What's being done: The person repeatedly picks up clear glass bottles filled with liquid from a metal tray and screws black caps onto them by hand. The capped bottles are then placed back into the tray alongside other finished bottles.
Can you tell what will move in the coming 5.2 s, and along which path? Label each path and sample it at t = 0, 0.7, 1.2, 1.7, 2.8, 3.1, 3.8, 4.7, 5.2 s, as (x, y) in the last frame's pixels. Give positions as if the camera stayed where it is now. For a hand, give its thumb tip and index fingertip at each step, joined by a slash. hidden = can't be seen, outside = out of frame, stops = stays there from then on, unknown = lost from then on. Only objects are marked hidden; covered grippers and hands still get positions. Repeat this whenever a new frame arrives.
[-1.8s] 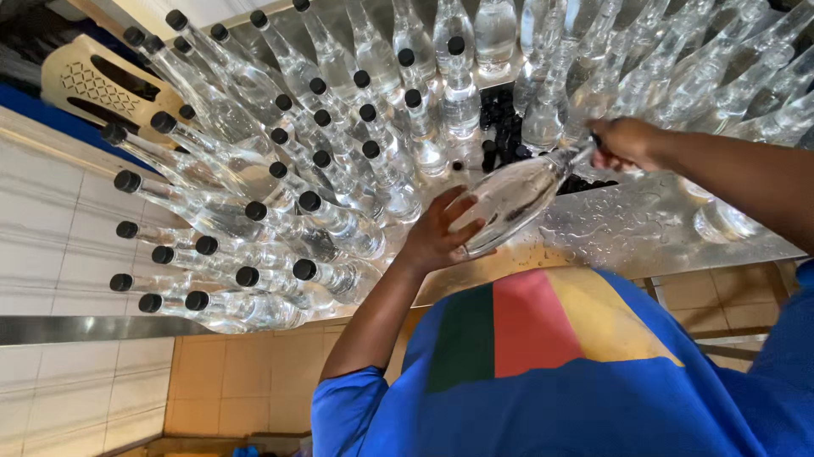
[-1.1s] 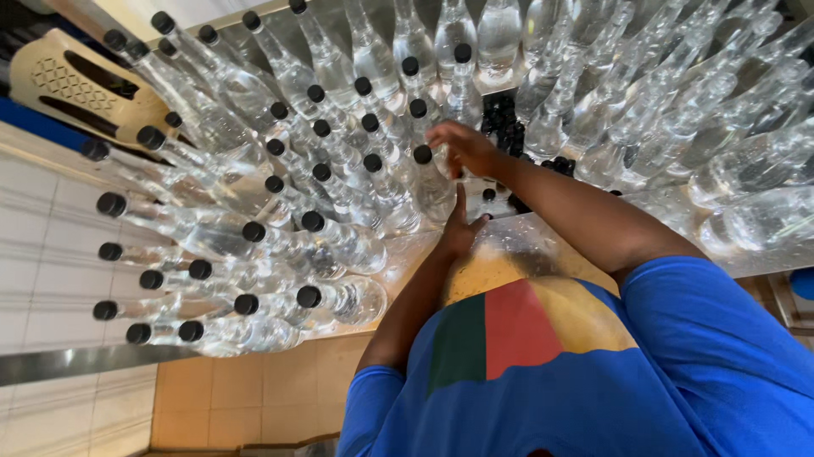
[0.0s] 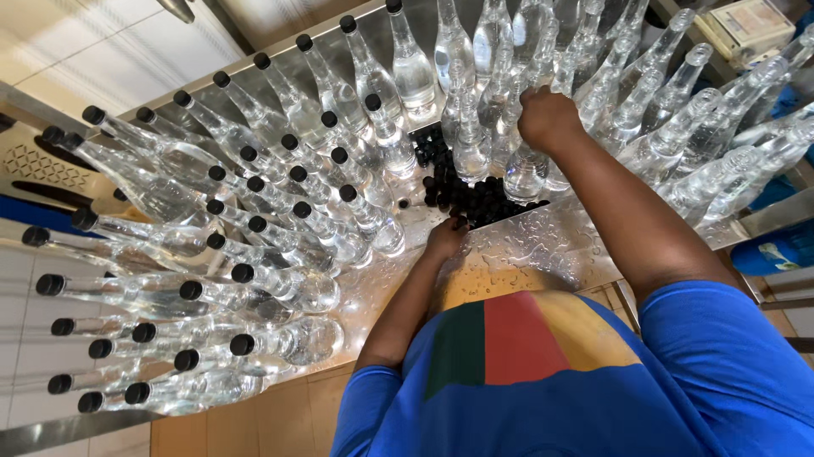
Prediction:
clear glass bottle: (528, 163) (478, 209) (449, 218) (449, 232) (397, 196) (402, 176) stops
clear glass bottle: hidden hidden hidden hidden hidden (463, 141) (463, 141) (474, 157) (464, 197)
left hand: (479, 223)/(466, 218) (398, 206)/(449, 210) (380, 233)/(392, 230) (385, 236)/(408, 241) (443, 203)/(416, 206) (446, 203)/(429, 184) (481, 198)/(473, 191) (436, 204)/(442, 201) (395, 211)/(419, 210)
right hand: (518, 111)/(524, 106) (546, 156)/(534, 152) (532, 152)/(544, 168) (524, 207)/(525, 171) (355, 169)/(366, 159) (408, 176)/(414, 149) (457, 206)/(458, 187) (467, 129)/(464, 117) (527, 142)/(506, 130)

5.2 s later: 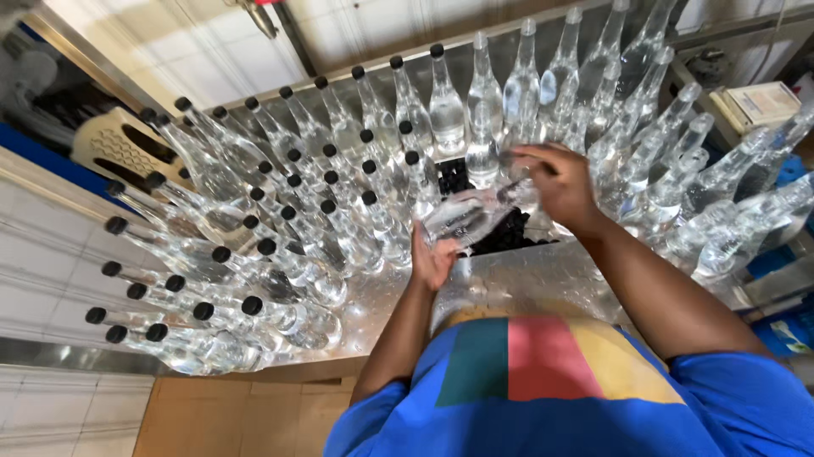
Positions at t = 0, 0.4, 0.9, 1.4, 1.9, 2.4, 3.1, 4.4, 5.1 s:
clear glass bottle: (471, 216) (456, 235) (448, 245) (478, 250) (433, 224) (427, 235) (435, 228) (430, 228) (430, 233)
left hand: (408, 219)/(432, 226) (400, 243)/(406, 240) (386, 246)/(404, 258) (445, 284)/(458, 276) (382, 200)/(317, 176) (437, 208)/(439, 189) (436, 195)/(454, 183) (429, 178)/(442, 175) (431, 193)/(443, 174)
right hand: (527, 170)/(509, 156) (524, 189)/(523, 182) (503, 209)/(505, 193) (535, 209)/(543, 228) (410, 187)/(426, 189) (442, 214)/(432, 205) (425, 189)/(430, 176) (467, 251)/(464, 237) (469, 112)/(480, 99)

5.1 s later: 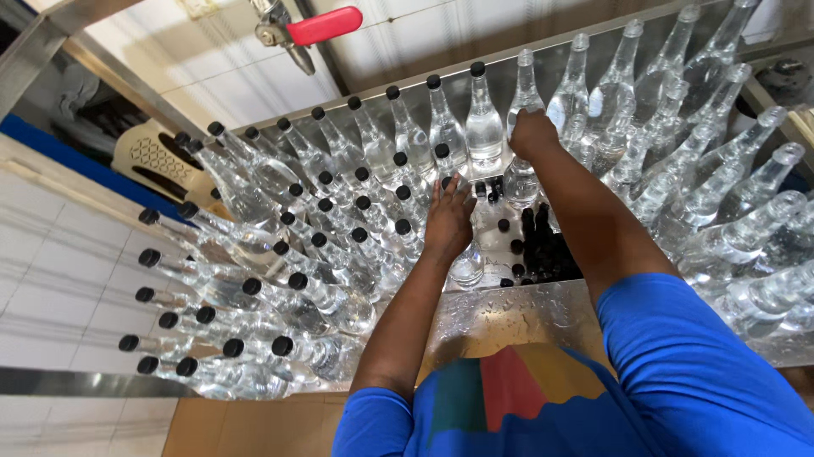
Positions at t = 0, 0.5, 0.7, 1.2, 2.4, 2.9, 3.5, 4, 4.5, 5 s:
clear glass bottle: (521, 175) (519, 204) (517, 266) (471, 305) (460, 324) (375, 303) (377, 295) stops
clear glass bottle: hidden hidden hidden hidden hidden hidden hidden (765, 269) (769, 290) (704, 302)
left hand: (468, 220)/(481, 200) (467, 253)/(484, 250) (457, 272)/(467, 274) (415, 310)/(427, 316) (414, 369)/(436, 419) (414, 334)/(418, 315) (495, 298)/(493, 297) (571, 235)/(564, 232) (614, 214)/(594, 197) (577, 261)/(564, 265)
right hand: (510, 134)/(522, 119) (532, 185)/(527, 176) (590, 217)/(570, 212) (538, 270)/(516, 257) (517, 256)/(528, 277) (324, 301)/(346, 283) (556, 323)/(561, 285) (613, 289)/(599, 265) outside (692, 274)/(701, 271)

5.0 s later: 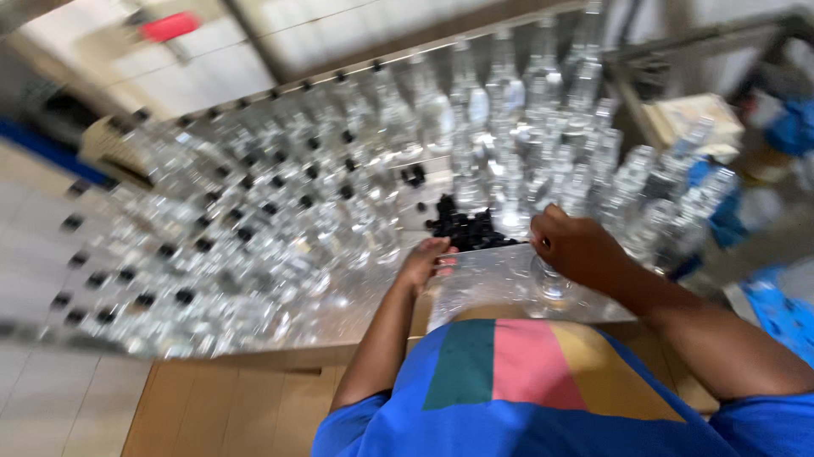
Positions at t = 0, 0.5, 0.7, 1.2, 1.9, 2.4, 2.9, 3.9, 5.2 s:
clear glass bottle: (551, 269) (429, 254) (399, 261) (365, 271) (362, 292) (281, 316) (283, 304) stops
clear glass bottle: hidden hidden hidden hidden hidden (452, 184) (452, 184) (474, 187) (391, 240)
left hand: (457, 234)/(455, 239) (392, 275)/(376, 268) (354, 279)/(354, 272) (326, 286)/(317, 277) (326, 324)/(318, 330) (320, 324)/(264, 317) (327, 318)/(270, 318) (361, 283)/(337, 273) (341, 252)/(341, 244)
right hand: (540, 244)/(545, 242) (485, 192)/(478, 190) (465, 216)/(446, 199) (431, 225)/(435, 238) (418, 262)/(430, 283) (253, 301)/(268, 290) (397, 252)/(408, 248) (468, 149)/(462, 137) (469, 210)/(451, 182)

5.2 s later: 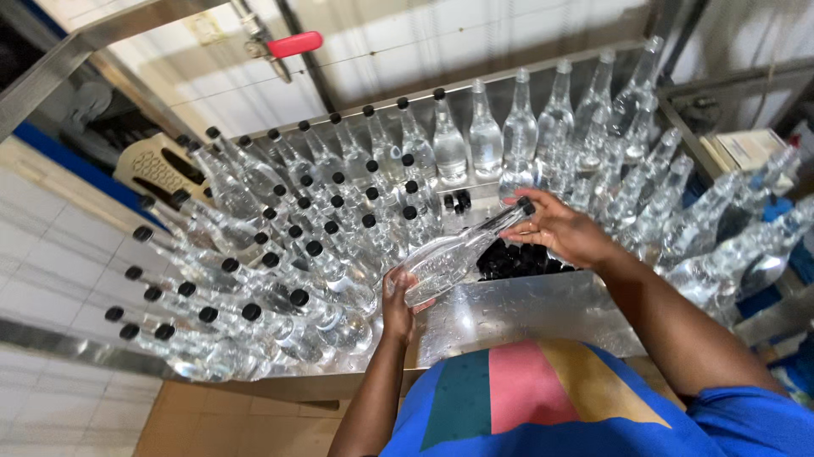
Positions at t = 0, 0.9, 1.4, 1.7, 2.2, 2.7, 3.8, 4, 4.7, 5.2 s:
clear glass bottle: (448, 260) (464, 289) (475, 275) (462, 297) (385, 292) stops
clear glass bottle: hidden hidden hidden hidden hidden hidden (575, 232) (571, 235) (506, 274) (493, 284)
left hand: (400, 273)/(396, 266) (413, 286)/(420, 289) (424, 288)/(415, 280) (436, 335)/(428, 334) (447, 335)/(450, 320) (474, 301)/(469, 283) (520, 268)/(497, 256) (498, 272)/(480, 265) (445, 276)/(450, 269) (440, 295)/(434, 289)
right hand: (538, 226)/(515, 200) (536, 257)/(527, 248) (552, 235)/(562, 247) (511, 228)/(527, 257) (346, 280)/(357, 262) (437, 215)/(436, 211) (565, 190)/(573, 191) (574, 190)/(578, 181) (579, 230)/(558, 228) (548, 198)/(531, 202)

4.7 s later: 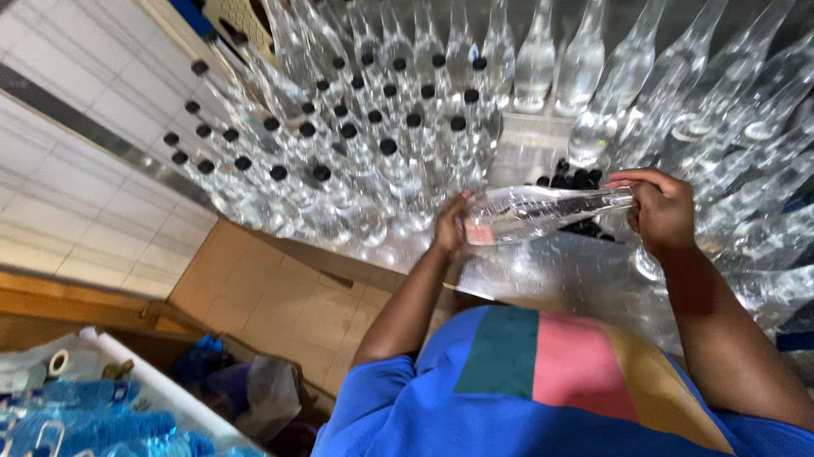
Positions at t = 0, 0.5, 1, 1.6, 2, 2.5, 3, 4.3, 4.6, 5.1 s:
clear glass bottle: (532, 213) (515, 218) (491, 212) (507, 202) (451, 215) (393, 229) stops
clear glass bottle: hidden hidden hidden hidden hidden hidden hidden (552, 230) (531, 215) (529, 214)
left hand: (469, 194)/(478, 190) (458, 211)/(458, 205) (436, 206)/(443, 201) (445, 194)/(447, 193) (436, 257)/(403, 220) (426, 252)/(373, 228) (455, 255)/(434, 238) (491, 202)/(519, 227) (469, 191)/(486, 198) (474, 202)/(464, 188)
right hand: (634, 193)/(611, 184) (616, 144)/(595, 144) (579, 180)/(590, 169) (643, 175)/(643, 213) (541, 172)/(543, 196) (415, 156)/(401, 165) (507, 191)/(512, 192) (648, 190)/(649, 193) (641, 217)/(642, 185) (636, 193)/(634, 197)

